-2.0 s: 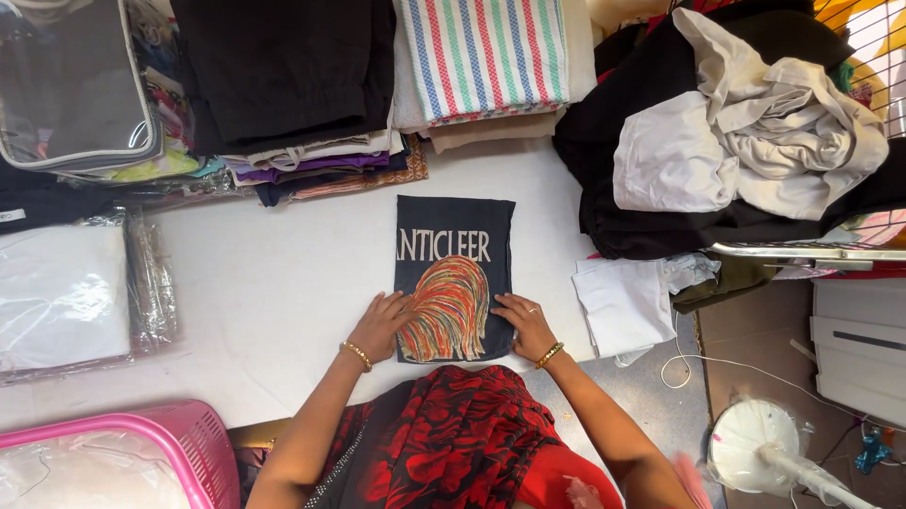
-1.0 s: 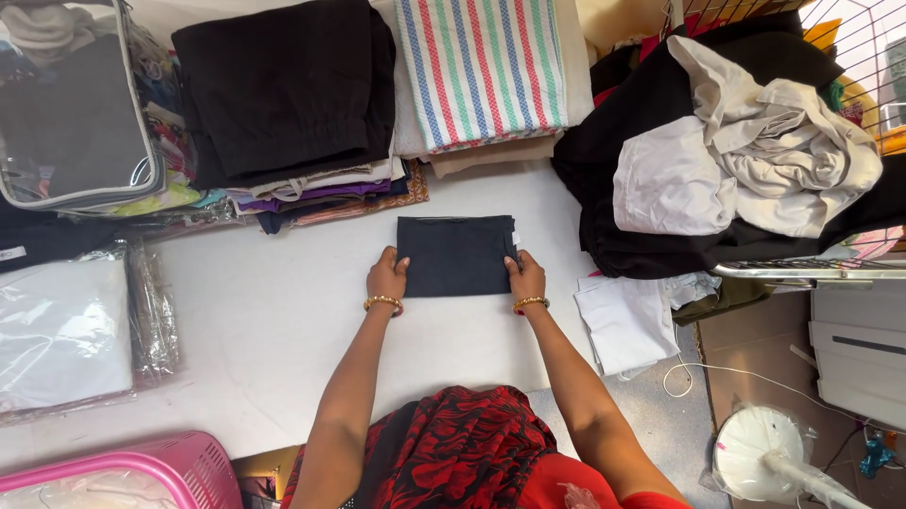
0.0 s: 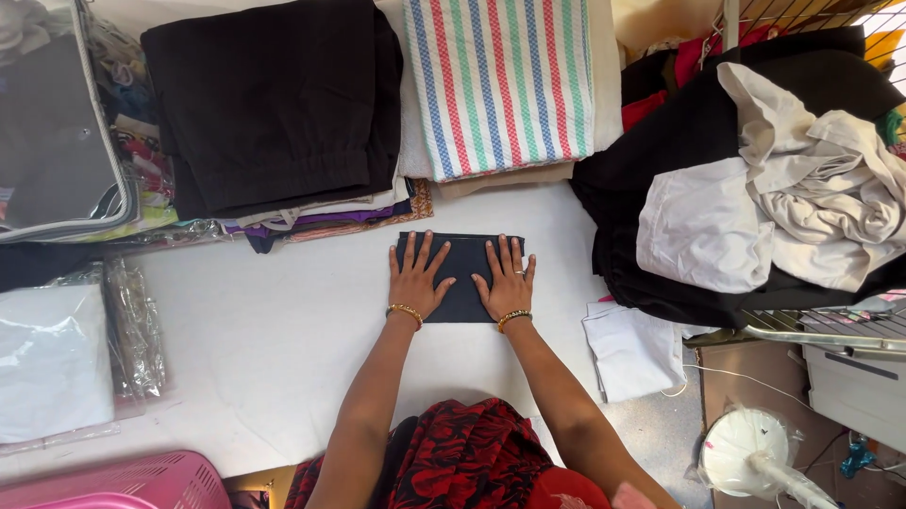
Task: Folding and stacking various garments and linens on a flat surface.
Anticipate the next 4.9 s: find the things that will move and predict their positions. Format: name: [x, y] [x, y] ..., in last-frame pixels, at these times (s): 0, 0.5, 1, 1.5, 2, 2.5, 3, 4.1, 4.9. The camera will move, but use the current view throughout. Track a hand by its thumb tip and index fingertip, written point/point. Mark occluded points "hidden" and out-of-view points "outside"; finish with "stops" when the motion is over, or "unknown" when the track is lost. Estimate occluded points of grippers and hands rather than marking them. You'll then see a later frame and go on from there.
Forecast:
navy printed T-shirt: [462, 274] [462, 274] [470, 280] [445, 303] [445, 295] [445, 295] [446, 296] [465, 303] [495, 302]
left hand: [454, 278]/[448, 243] [452, 275]/[447, 241] [418, 278]/[422, 268] [380, 358]/[394, 347] [441, 308]/[430, 277] [417, 304]/[402, 273] [408, 311]/[375, 285] [427, 329]/[426, 305] [467, 335]/[458, 333]
right hand: [473, 275]/[489, 242] [471, 273]/[486, 240] [524, 277]/[523, 267] [507, 351]/[488, 335] [459, 302]/[472, 268] [471, 297]/[494, 263] [482, 304]/[506, 271] [508, 333]/[515, 323] [600, 371]/[631, 353]

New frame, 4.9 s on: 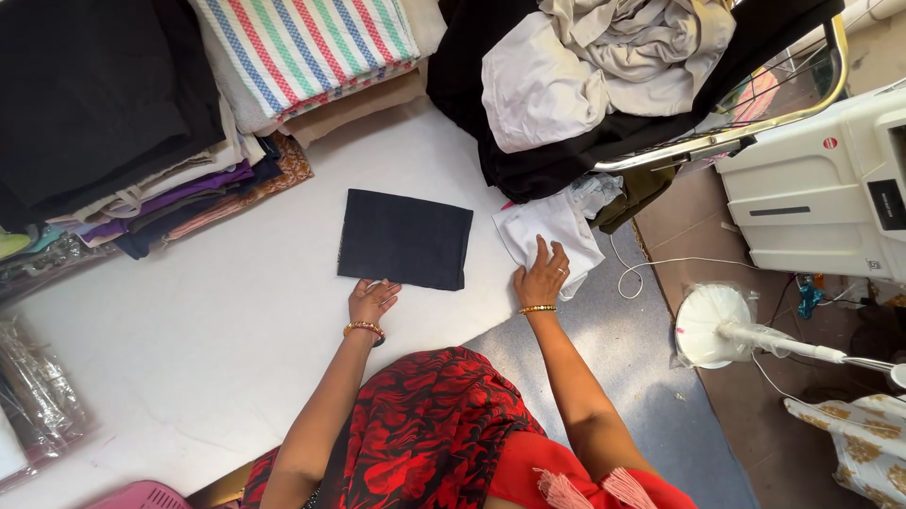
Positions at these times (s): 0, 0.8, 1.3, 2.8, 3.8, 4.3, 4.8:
navy printed T-shirt: [405, 240] [406, 236] [404, 242] [349, 213] [474, 200] stops
small folded white cloth: [549, 238] [560, 236] [440, 185] [403, 240] [515, 241] stops
white cloth with blue circles: [597, 192] [597, 192] [597, 192] [597, 192] [600, 188] [584, 188] [412, 303]
left hand: [387, 279]/[379, 281] [384, 275]/[382, 277] [354, 269]/[362, 280] [362, 241]/[328, 216] [390, 290]/[379, 262] [375, 301]/[362, 283] [369, 293]/[378, 282]
right hand: [522, 267]/[540, 238] [569, 237]/[562, 224] [479, 228]/[466, 208] [440, 252]/[469, 228] [571, 208]/[572, 205] [551, 184]/[556, 187] [388, 311]/[378, 300]

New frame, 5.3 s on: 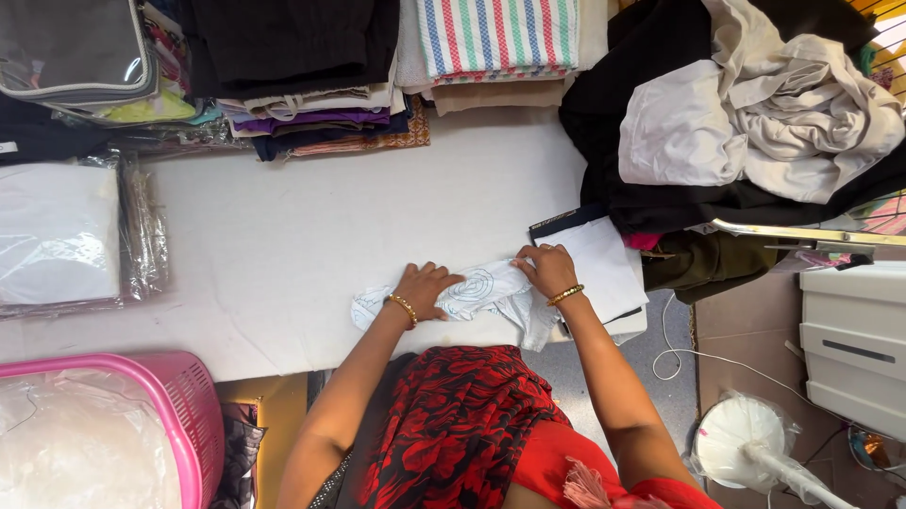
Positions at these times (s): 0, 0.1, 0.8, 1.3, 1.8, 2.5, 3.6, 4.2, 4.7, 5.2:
white cloth with blue circles: [474, 291] [472, 283] [409, 237] [412, 254] [409, 261] [407, 244] [398, 213] [403, 220] [400, 243] [401, 228]
left hand: [446, 309]/[458, 274] [414, 293]/[420, 285] [292, 263]/[306, 253] [284, 309]/[302, 297] [393, 293]/[396, 263] [298, 239]/[278, 212] [271, 281]/[280, 263] [294, 273]/[290, 263] [275, 306]/[277, 298] [254, 269]/[264, 256]
right hand: [511, 264]/[521, 260] [517, 250]/[530, 247] [541, 261]/[525, 253] [544, 280]/[537, 237] [501, 239]/[530, 201] [526, 178]/[523, 178] [547, 245]/[543, 233] [545, 256]/[538, 244] [545, 262]/[541, 255] [536, 208]/[538, 211]

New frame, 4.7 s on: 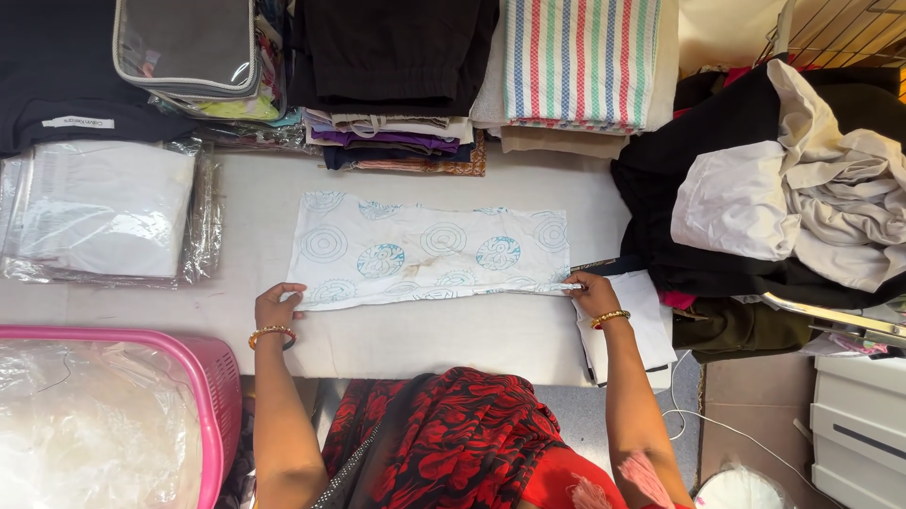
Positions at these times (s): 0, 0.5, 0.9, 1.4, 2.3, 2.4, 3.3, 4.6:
white cloth with blue circles: [432, 252] [435, 237] [427, 230] [428, 223] [449, 226] [449, 226] [445, 226] [388, 235]
left hand: [302, 295]/[305, 288] [287, 256]/[298, 245] [300, 216]/[298, 223] [311, 216]/[290, 205] [459, 257]/[462, 229] [424, 245]/[421, 214] [405, 231]/[409, 226] [335, 238]/[327, 215]
right hand: [568, 290]/[565, 283] [566, 237]/[567, 240] [554, 218]/[565, 221] [551, 219]/[566, 219] [467, 243]/[468, 214] [497, 227]/[510, 201] [540, 219]/[566, 203] [432, 285]/[425, 271]

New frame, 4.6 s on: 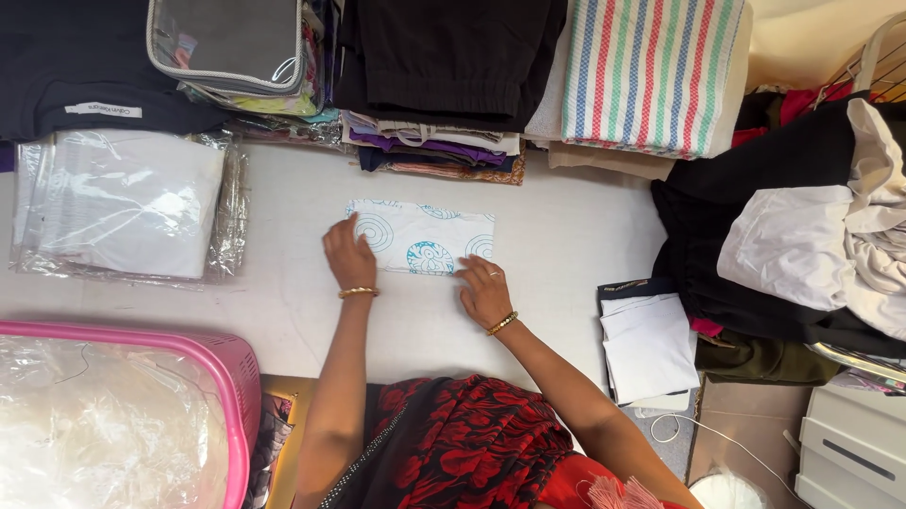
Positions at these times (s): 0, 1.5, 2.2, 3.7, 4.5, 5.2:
white cloth with blue circles: [419, 238] [384, 230] [395, 223] [419, 254] [712, 381] [638, 329]
left hand: [364, 238]/[358, 213] [361, 232]/[355, 216] [387, 228]/[367, 198] [419, 242]/[449, 227] [546, 290]/[556, 292] [564, 321]/[570, 326]
right hand: [459, 292]/[453, 277] [396, 286]/[389, 250] [406, 297]/[386, 258] [398, 328]/[395, 262] [701, 407]/[708, 401] [653, 345]/[656, 332]

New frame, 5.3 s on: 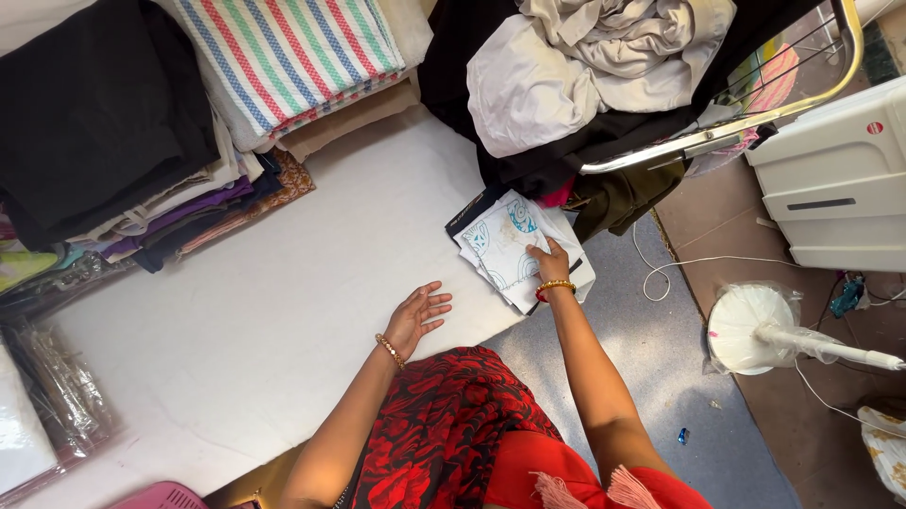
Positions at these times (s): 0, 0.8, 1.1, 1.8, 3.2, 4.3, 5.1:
white cloth with blue circles: [505, 239] [577, 201] [620, 198] [582, 208] stops
crumpled off-white garment: [597, 59] [597, 59] [597, 59] [598, 42] [312, 305] [287, 298] [318, 281]
left hand: [423, 287]/[441, 285] [407, 294]/[422, 291] [395, 297]/[408, 292] [377, 302]/[391, 295] [231, 365]/[249, 330] [200, 383]/[188, 378] [402, 352]/[401, 313]
right hand: [527, 245]/[532, 233] [607, 168]/[617, 157] [585, 181]/[594, 185] [670, 51]/[688, 19] [432, 264]/[388, 232] [437, 196]/[435, 179] [361, 246]/[351, 222]

